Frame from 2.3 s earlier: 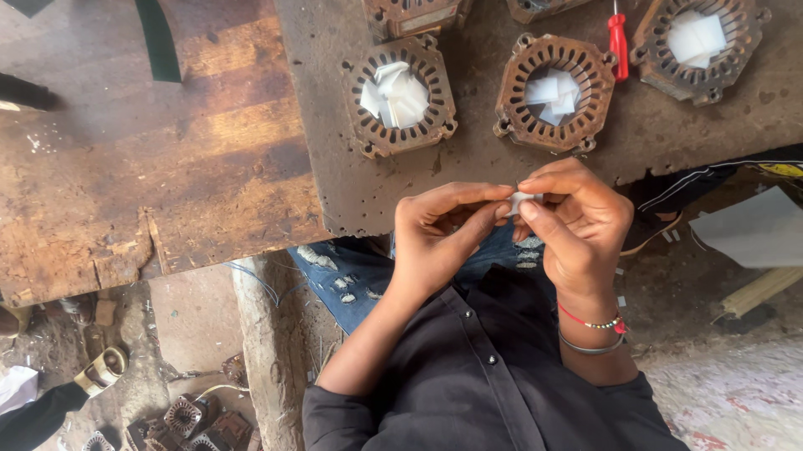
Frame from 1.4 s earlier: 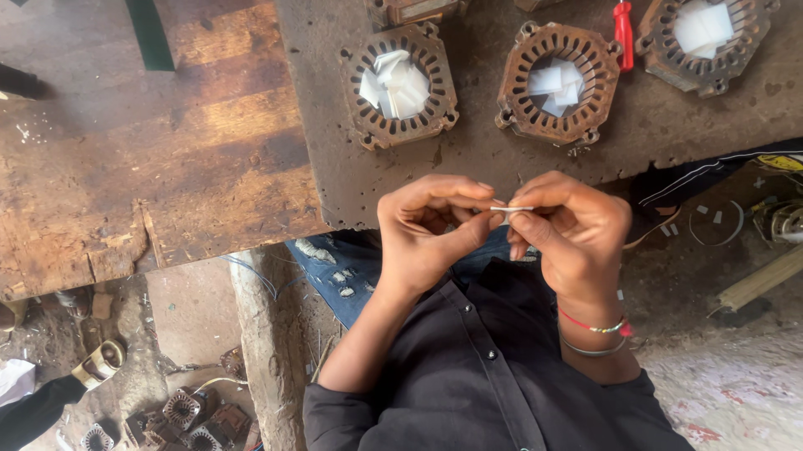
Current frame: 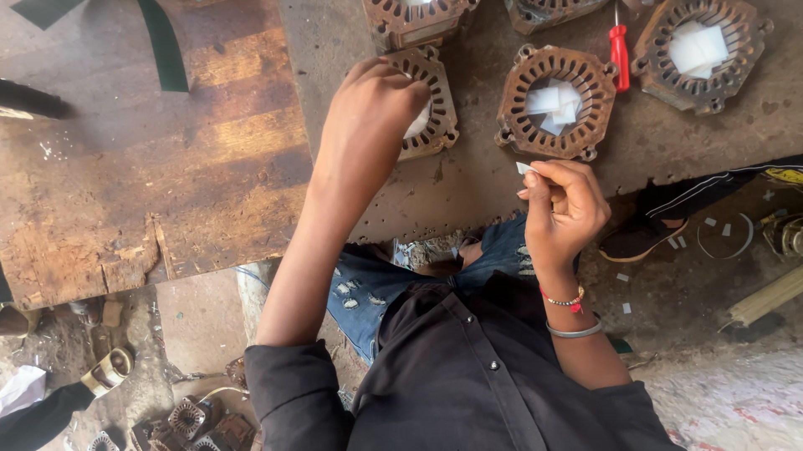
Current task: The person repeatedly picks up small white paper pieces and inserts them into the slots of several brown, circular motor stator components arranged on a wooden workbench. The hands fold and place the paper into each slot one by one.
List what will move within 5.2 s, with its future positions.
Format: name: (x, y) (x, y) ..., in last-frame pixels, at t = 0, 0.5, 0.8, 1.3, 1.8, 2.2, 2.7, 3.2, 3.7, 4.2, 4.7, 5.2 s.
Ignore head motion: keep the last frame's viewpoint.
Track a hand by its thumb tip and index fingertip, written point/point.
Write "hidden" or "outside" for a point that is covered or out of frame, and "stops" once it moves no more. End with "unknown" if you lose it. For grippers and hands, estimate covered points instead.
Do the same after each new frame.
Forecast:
small white folding template strip: (524, 168) (534, 168) (533, 169) (540, 185) hidden hidden hidden hidden (531, 173) (533, 174) (534, 179) hidden
small white paper piece: hidden hidden hidden (546, 158) (514, 214) (511, 218) (503, 235) (503, 229) (468, 166) hidden hidden hidden
left hand: (400, 107)/(417, 107) (542, 103)/(548, 97) (543, 99)/(555, 78) (521, 159)/(542, 135) (501, 218)/(504, 198) (493, 224)/(494, 206) (485, 246)/(490, 227) (483, 234)/(485, 222) (439, 180)/(450, 175) (399, 104)/(436, 80) (538, 111)/(553, 95) (505, 206)/(518, 185)
right hand: (531, 167)/(537, 159) (541, 160)/(548, 154) (540, 159)/(545, 153) (547, 194)/(553, 191) (525, 211)/(525, 198) (516, 219)/(518, 202) (509, 229)/(515, 228) (518, 228)/(505, 221) (537, 177)/(539, 171) (537, 171)/(544, 164) (540, 172)/(545, 167) (530, 208)/(539, 202)

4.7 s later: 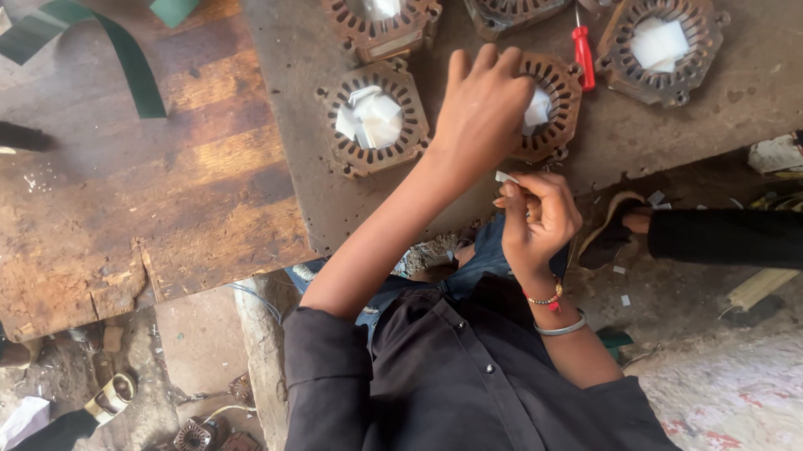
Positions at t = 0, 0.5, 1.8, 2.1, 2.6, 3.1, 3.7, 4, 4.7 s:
small white folding template strip: (504, 177) hidden hidden hidden hidden (515, 173) (517, 171) (518, 171) (522, 179)
small white paper piece: hidden (499, 196) (481, 231) (476, 222) (479, 220) (432, 147) hidden hidden hidden
left hand: (506, 109)/(519, 93) (477, 206)/(486, 184) (462, 235)/(471, 200) (467, 235)/(457, 221) (467, 235)/(459, 223) (400, 171)/(412, 168) (355, 121)/(395, 111) (408, 104)/(440, 78) (486, 147)/(516, 117)
right hand: (509, 170)/(514, 164) (503, 206)/(510, 199) (497, 222)/(498, 216) (492, 225)/(492, 219) (489, 220)/(485, 220) (521, 174)/(525, 166) (520, 167)/(526, 161) (522, 164)/(527, 158) (531, 182)/(534, 176)

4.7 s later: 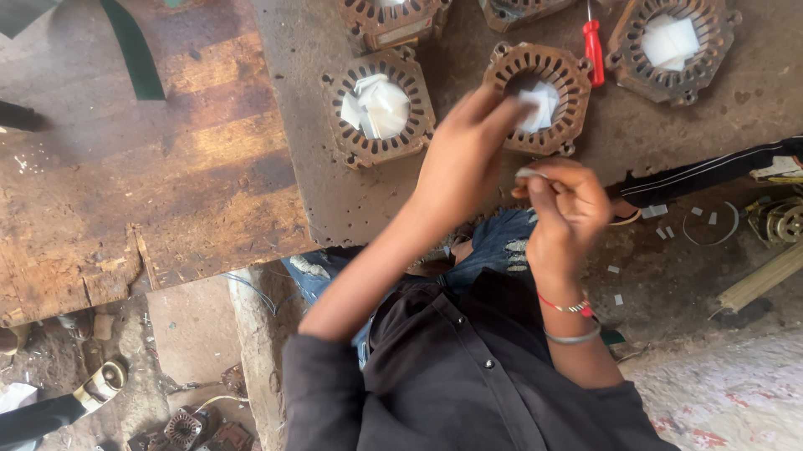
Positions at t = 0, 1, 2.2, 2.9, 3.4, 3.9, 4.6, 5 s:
small white folding template strip: (527, 173) hidden hidden (517, 155) (518, 157) (514, 162) hidden hidden
small white paper piece: hidden (486, 210) (482, 232) (399, 93) hidden hidden hidden hidden
small white paper piece: hidden hidden hidden hidden hidden hidden (499, 188) (491, 211)
left hand: (491, 140)/(524, 109) (468, 218)/(475, 196) (460, 237)/(462, 223) (385, 109)/(401, 100) (408, 104)/(435, 71) (526, 97)/(547, 80) (481, 192)/(489, 171) (472, 220)/(476, 200)
right hand: (536, 176)/(539, 170) (493, 205)/(497, 196) (498, 233)/(485, 227) (523, 157)/(525, 151) (523, 149)/(528, 145) (522, 152)/(528, 149) (507, 195)/(517, 181) (498, 210)/(502, 194)

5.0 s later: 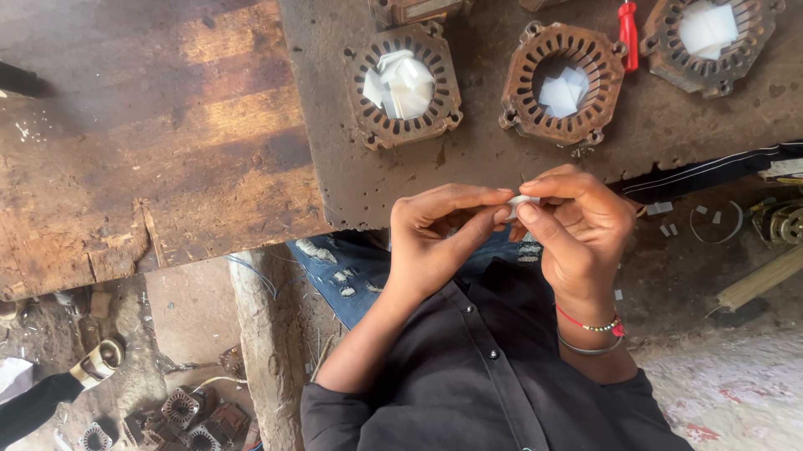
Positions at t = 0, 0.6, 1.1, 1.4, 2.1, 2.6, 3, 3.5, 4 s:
small white folding template strip: hidden hidden (531, 220) (536, 200) (547, 156) (547, 153) (545, 153) (565, 166) hidden
small white paper piece: (518, 205) (514, 222) (515, 220) (511, 214) hidden hidden hidden hidden hidden
small white paper piece: hidden hidden hidden hidden hidden hidden hidden (564, 156) (541, 196)
left hand: (497, 214)/(503, 194) (496, 232)/(503, 209) (494, 223)/(493, 206) (498, 223)/(503, 206) (399, 75)/(426, 76) (566, 111)/(573, 79) (564, 95)/(573, 80) (545, 160)/(554, 137) (518, 211)/(525, 187)
right hand: (525, 205)/(531, 189) (528, 217)/(531, 210) (538, 209)/(519, 210) (524, 207)/(519, 207) (554, 149)/(560, 143) (552, 142)/(557, 134) (550, 140)/(555, 138) (566, 165)/(575, 167) (543, 199)/(552, 192)

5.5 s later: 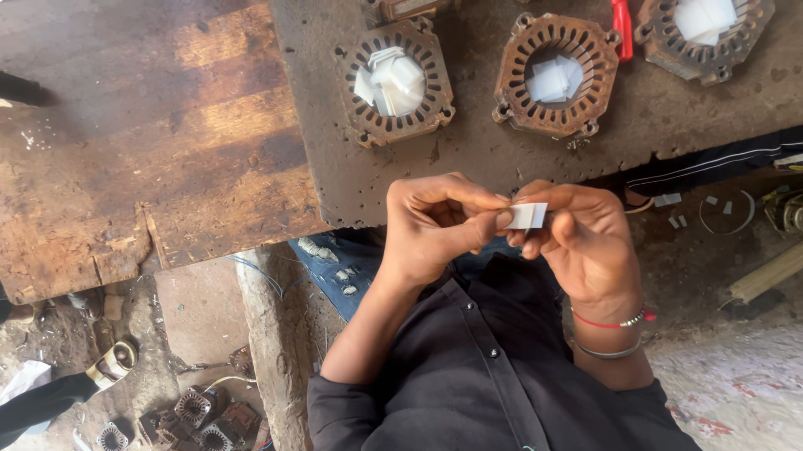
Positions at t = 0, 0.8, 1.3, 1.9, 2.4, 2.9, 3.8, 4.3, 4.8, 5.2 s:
small white folding template strip: (540, 215) (546, 147) (548, 148) (542, 153) (509, 188) hidden hidden hidden (540, 148) (533, 152)
small white paper piece: (521, 217) (437, 95) hidden hidden hidden hidden hidden hidden hidden hidden
small white paper piece: hidden hidden hidden hidden (531, 188) (524, 200) (515, 215) (505, 210) (431, 87) hidden
left hand: (500, 219)/(501, 200) (396, 115)/(426, 105) (419, 88)/(455, 59) (547, 67)/(554, 54) (506, 203)/(509, 169) (503, 210)/(510, 189) (497, 227)/(501, 207) (494, 223)/(497, 207) (402, 101)/(418, 102) (384, 61)/(416, 50)
right hand: (560, 213)/(530, 204) (552, 148)/(555, 144) (553, 141)/(559, 134) (547, 153)/(553, 149) (538, 189)/(549, 167) (527, 199)/(534, 186) (523, 216)/(524, 207) (518, 211)/(515, 206) (547, 148)/(549, 142) (541, 145)/(544, 134)

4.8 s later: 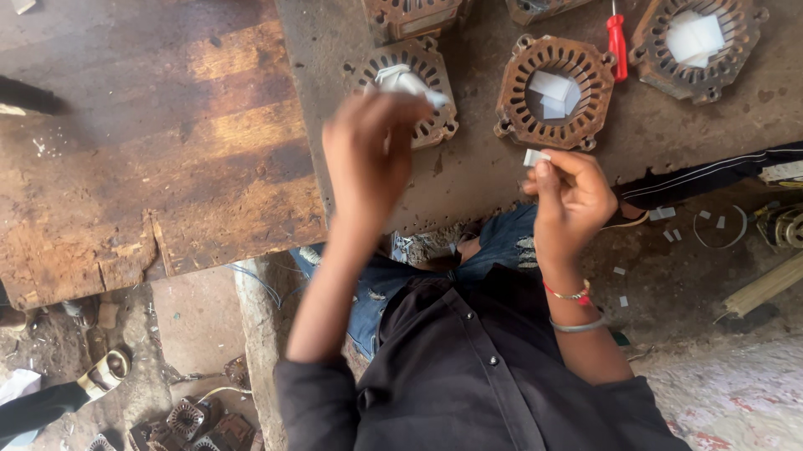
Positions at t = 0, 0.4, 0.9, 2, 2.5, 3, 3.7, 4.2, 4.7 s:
small white folding template strip: (534, 158) (528, 160) (534, 160) hidden hidden hidden hidden hidden (522, 220)
small white paper piece: hidden hidden hidden (527, 190) (513, 196) (508, 199) (515, 206) (512, 222) (508, 223)
left hand: (406, 111)/(421, 112) (390, 76)/(419, 67) (540, 88)/(550, 84) (513, 194)/(519, 175) (495, 210)/(492, 189) (495, 208)/(491, 183) (495, 218)/(496, 193) (496, 229)/(503, 203) (485, 228)/(486, 211)
right hand: (542, 158)/(544, 152) (536, 154)/(538, 144) (539, 152)/(541, 145) (536, 192)/(546, 183) (531, 196)/(543, 189) (521, 199)/(523, 188) (524, 204)/(526, 191) (528, 213)/(531, 206) (531, 232)/(508, 208)

